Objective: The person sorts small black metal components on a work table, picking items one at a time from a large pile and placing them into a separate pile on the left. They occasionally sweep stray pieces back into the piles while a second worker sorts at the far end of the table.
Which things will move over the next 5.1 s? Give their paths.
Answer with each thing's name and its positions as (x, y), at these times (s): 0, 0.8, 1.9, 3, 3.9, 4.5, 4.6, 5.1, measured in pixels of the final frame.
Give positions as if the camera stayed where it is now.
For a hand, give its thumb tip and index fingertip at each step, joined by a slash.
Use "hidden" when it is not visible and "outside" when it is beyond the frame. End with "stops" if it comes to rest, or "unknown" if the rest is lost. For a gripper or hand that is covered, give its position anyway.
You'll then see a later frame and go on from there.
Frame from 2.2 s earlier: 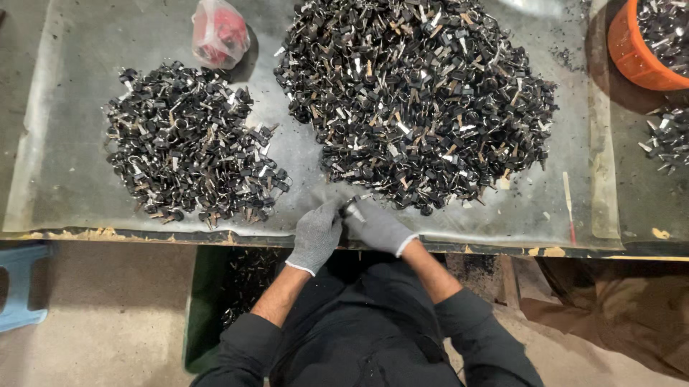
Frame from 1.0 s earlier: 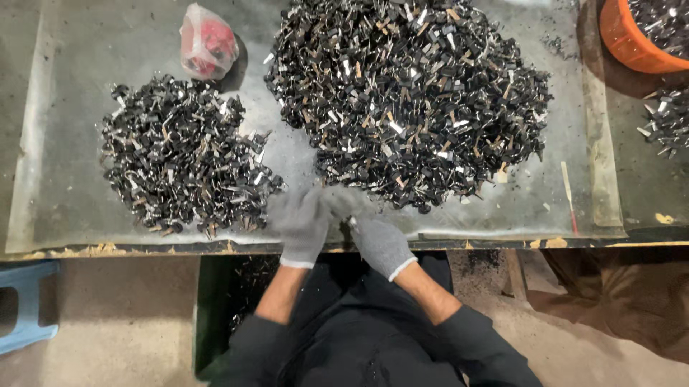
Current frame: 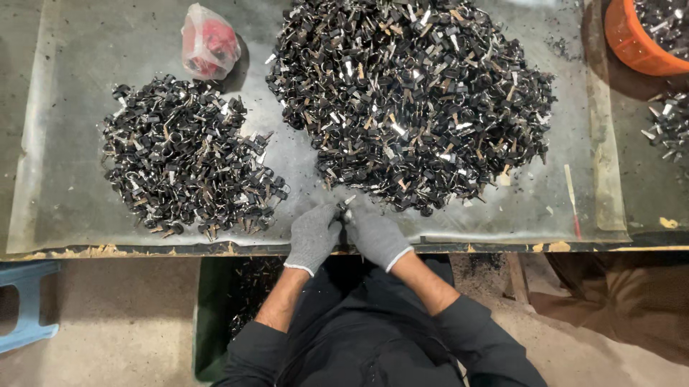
small metal hand tool: (349, 215) (358, 219) (366, 208) hidden hidden hidden (350, 226) (351, 220)
black-headed metal component: (344, 204) (346, 205) (361, 202) (353, 204) (349, 205) (344, 208) stops
left hand: (337, 222)/(337, 214) (339, 223)/(340, 214) (357, 221)/(355, 213) (342, 220)/(345, 208) (343, 221)/(346, 216) (340, 224)/(340, 211) (334, 225)/(337, 206) (340, 225)/(339, 217)
right hand: (352, 227)/(355, 198) (355, 231)/(353, 204) (373, 215)/(378, 208) (361, 224)/(362, 218) (361, 221)/(364, 205) (355, 226)/(357, 202) (356, 226)/(354, 200) (353, 227)/(360, 192)

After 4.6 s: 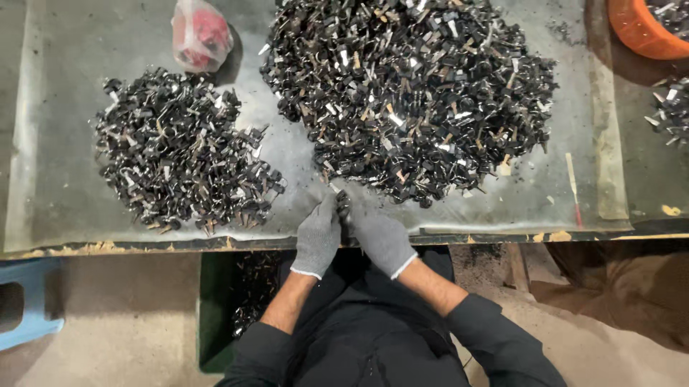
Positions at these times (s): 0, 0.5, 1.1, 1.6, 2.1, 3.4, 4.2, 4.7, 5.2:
small metal hand tool: (349, 218) (350, 213) (368, 196) (356, 211) (365, 216) (351, 209) (347, 213) (356, 214) (355, 212)
black-headed metal component: (340, 196) (341, 196) (349, 204) (350, 207) hidden hidden hidden hidden hidden
left hand: (333, 217)/(336, 199) (338, 218)/(337, 209) (342, 220)/(335, 224) (343, 221)/(338, 221) (357, 203)/(348, 191) (341, 214)/(340, 205) (335, 215)/(343, 198) (339, 217)/(334, 218) (339, 222)/(337, 222)
right hand: (355, 219)/(353, 192) (352, 219)/(358, 184) (363, 206)/(372, 196) (359, 218)/(361, 186) (370, 223)/(365, 193) (355, 216)/(347, 185) (349, 218)/(354, 186) (357, 221)/(359, 189) (349, 224)/(348, 198)

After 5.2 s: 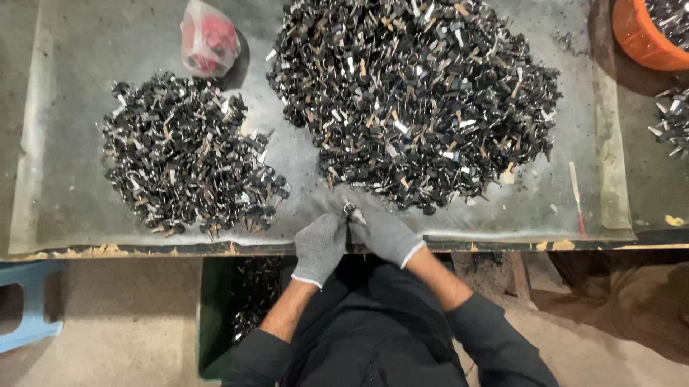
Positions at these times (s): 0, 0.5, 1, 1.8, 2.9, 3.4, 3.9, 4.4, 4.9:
small metal hand tool: (358, 217) (353, 217) (356, 217) (361, 215) (357, 216) (358, 219) (363, 211) (356, 219) (356, 239)
left hand: (342, 227)/(340, 227) (322, 176)/(312, 168) (359, 206)/(360, 194) (346, 217)/(345, 210) (342, 222)/(345, 203) (345, 226)/(342, 223) (345, 221)/(345, 220) (345, 224)/(344, 221) (352, 209)/(367, 195)
right hand: (352, 229)/(352, 203) (354, 222)/(352, 196) (373, 219)/(378, 206) (360, 226)/(357, 199) (348, 225)/(353, 217) (367, 226)/(368, 216) (360, 224)/(365, 202) (362, 224)/(365, 217) (355, 253)/(353, 230)

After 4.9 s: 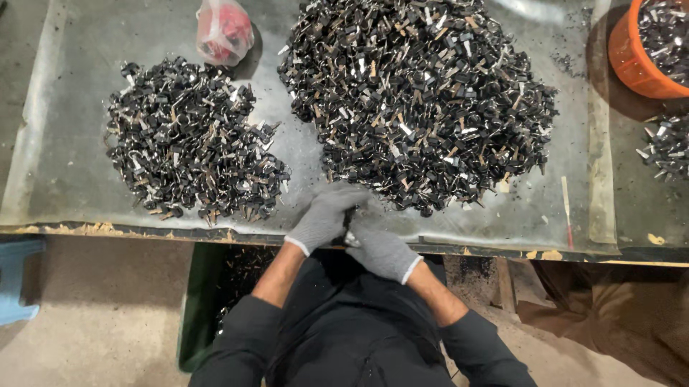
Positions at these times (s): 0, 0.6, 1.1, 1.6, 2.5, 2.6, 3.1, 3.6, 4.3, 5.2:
small metal hand tool: (351, 238) (360, 227) (359, 218) (357, 213) (358, 216) (353, 216) (354, 219) (350, 211) (357, 210) (347, 216)
black-headed metal component: hidden (367, 198) (348, 211) (346, 210) (345, 201) stops
left hand: (350, 207)/(366, 194) (355, 204)/(363, 188) (343, 217)/(340, 204) (340, 217)/(339, 211) (341, 216)/(343, 206) (340, 217)/(342, 206) (338, 218)/(341, 195) (338, 213)/(339, 209) (339, 217)/(340, 204) (335, 220)/(344, 208)
right hand: (349, 251)/(349, 228) (363, 241)/(367, 221) (356, 228)/(369, 218) (355, 225)/(361, 213) (352, 227)/(356, 204) (355, 224)/(362, 215) (353, 224)/(354, 206) (351, 213)/(344, 190) (355, 218)/(362, 210) (351, 221)/(360, 208)

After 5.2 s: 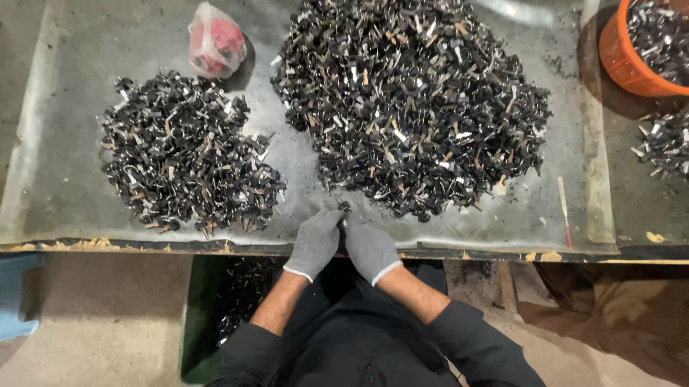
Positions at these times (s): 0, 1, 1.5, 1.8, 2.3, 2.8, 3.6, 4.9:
small metal hand tool: (346, 223) (351, 220) (354, 219) (361, 218) (365, 218) (353, 220) (356, 211) (352, 221)
left hand: (333, 227)/(342, 215) (334, 226)/(342, 213) (337, 229)/(340, 219) (342, 226)/(333, 234) (341, 222)/(337, 211) (336, 224)/(336, 219) (335, 227)/(337, 204) (324, 179)/(321, 167)
right hand: (349, 227)/(358, 214) (351, 231)/(354, 224) (350, 231)/(357, 219) (355, 226)/(363, 215) (361, 228)/(372, 217) (352, 233)/(344, 196) (351, 221)/(357, 199) (342, 229)/(345, 198)

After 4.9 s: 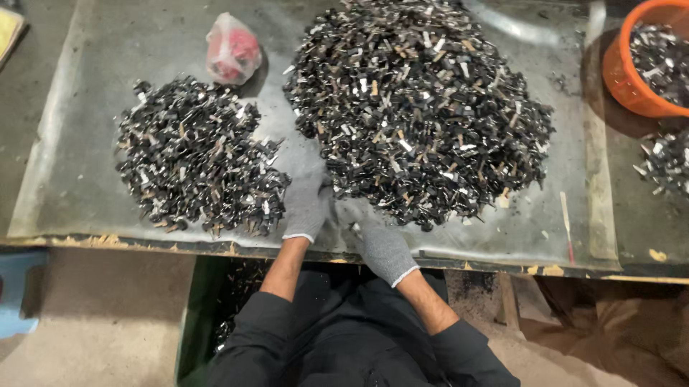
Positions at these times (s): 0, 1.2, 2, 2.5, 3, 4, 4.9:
left hand: (330, 186)/(328, 174) (344, 231)/(342, 218) (342, 234)/(343, 224) (342, 232)/(344, 223) (340, 236)/(342, 221) (339, 232)/(345, 219) (337, 240)/(344, 223)
right hand: (346, 236)/(349, 205) (356, 241)/(357, 224) (361, 239)/(364, 232) (358, 236)/(365, 227) (363, 232)/(370, 229) (348, 240)/(352, 233) (354, 237)/(362, 233)

